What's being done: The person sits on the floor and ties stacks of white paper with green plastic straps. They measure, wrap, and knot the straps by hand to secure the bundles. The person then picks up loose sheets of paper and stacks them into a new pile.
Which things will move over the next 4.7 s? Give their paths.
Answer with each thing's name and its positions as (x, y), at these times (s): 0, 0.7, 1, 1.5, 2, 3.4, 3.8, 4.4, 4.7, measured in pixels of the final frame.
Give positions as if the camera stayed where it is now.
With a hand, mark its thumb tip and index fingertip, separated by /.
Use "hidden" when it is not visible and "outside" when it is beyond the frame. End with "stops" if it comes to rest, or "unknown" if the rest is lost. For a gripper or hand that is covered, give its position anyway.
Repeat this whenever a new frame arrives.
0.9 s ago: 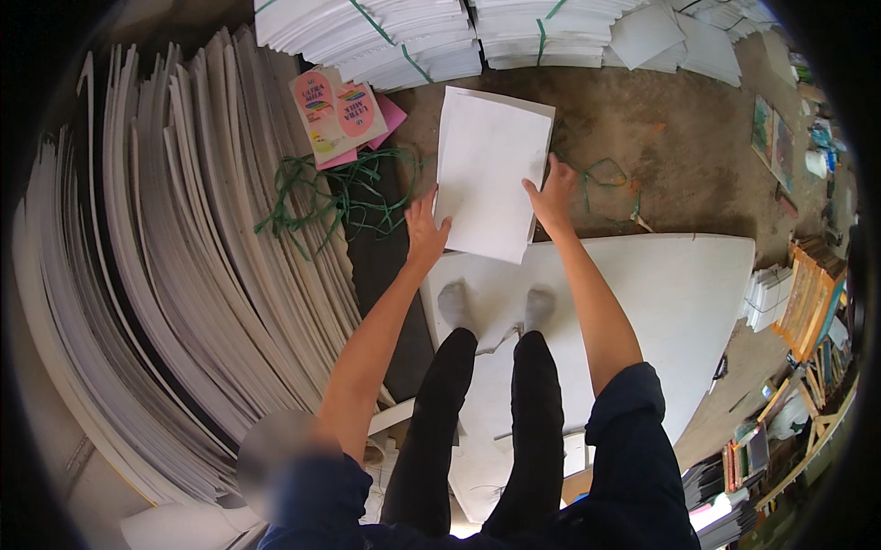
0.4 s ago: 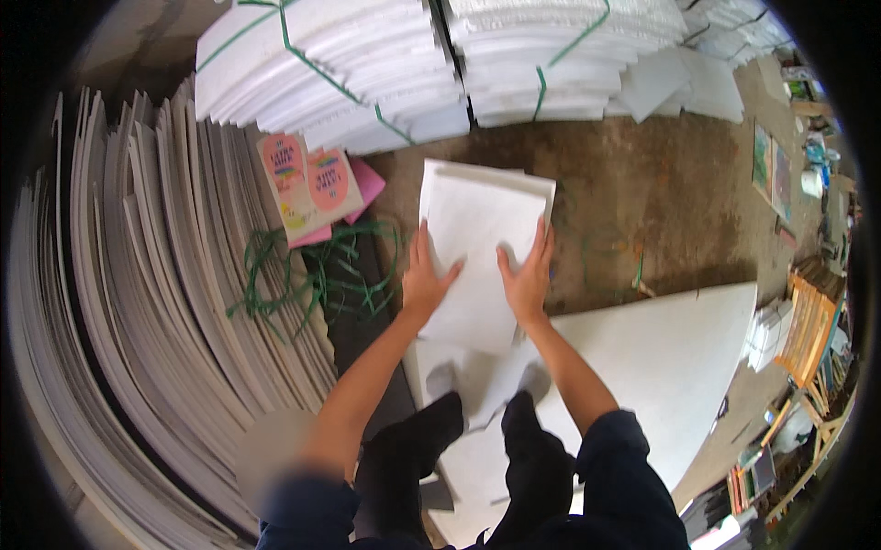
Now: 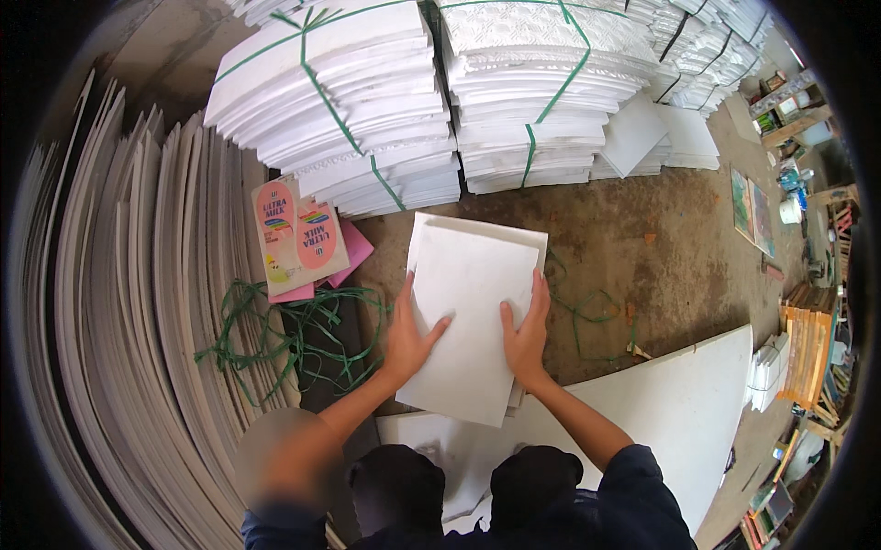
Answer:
thin stack of white sheets: (469, 322) (470, 328) (476, 328) (476, 328) (482, 322) (486, 317) (492, 326) (464, 306) (487, 308)
wide white sheets: hidden hidden hidden hidden hidden hidden (434, 278) (365, 264) (274, 281)
left hand: (447, 321)/(407, 275) (406, 331)/(423, 315) (399, 325)/(424, 313) (398, 328)/(413, 308) (420, 298)/(412, 268) (433, 275)/(425, 258) (438, 285)/(430, 268) (385, 276)/(361, 257) (249, 296)/(235, 286)
right hand: (507, 306)/(540, 274) (540, 327)/(518, 313) (561, 320)/(541, 305) (571, 314)/(539, 307) (567, 287)/(547, 276) (529, 303)/(554, 269) (514, 309)/(541, 275) (512, 294)/(526, 271) (527, 290)/(531, 278)

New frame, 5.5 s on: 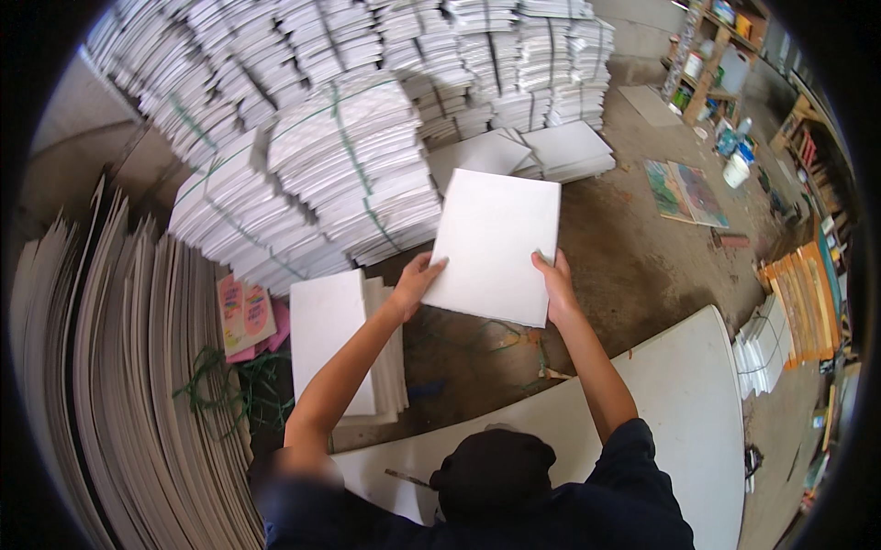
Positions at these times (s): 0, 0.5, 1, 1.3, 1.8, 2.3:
wide white sheets: (496, 246) (543, 206) (498, 170) (497, 159) stops
left hand: (446, 259)/(442, 257) (497, 235)/(468, 229) (453, 199)/(434, 192) (498, 183)/(473, 162) (546, 168)/(545, 164) (551, 151)/(551, 147)
right hand: (536, 253)/(540, 246) (547, 230)/(562, 230) (543, 195)/(543, 190) (578, 187)/(578, 184) (561, 165)/(562, 165) (561, 148)/(565, 151)

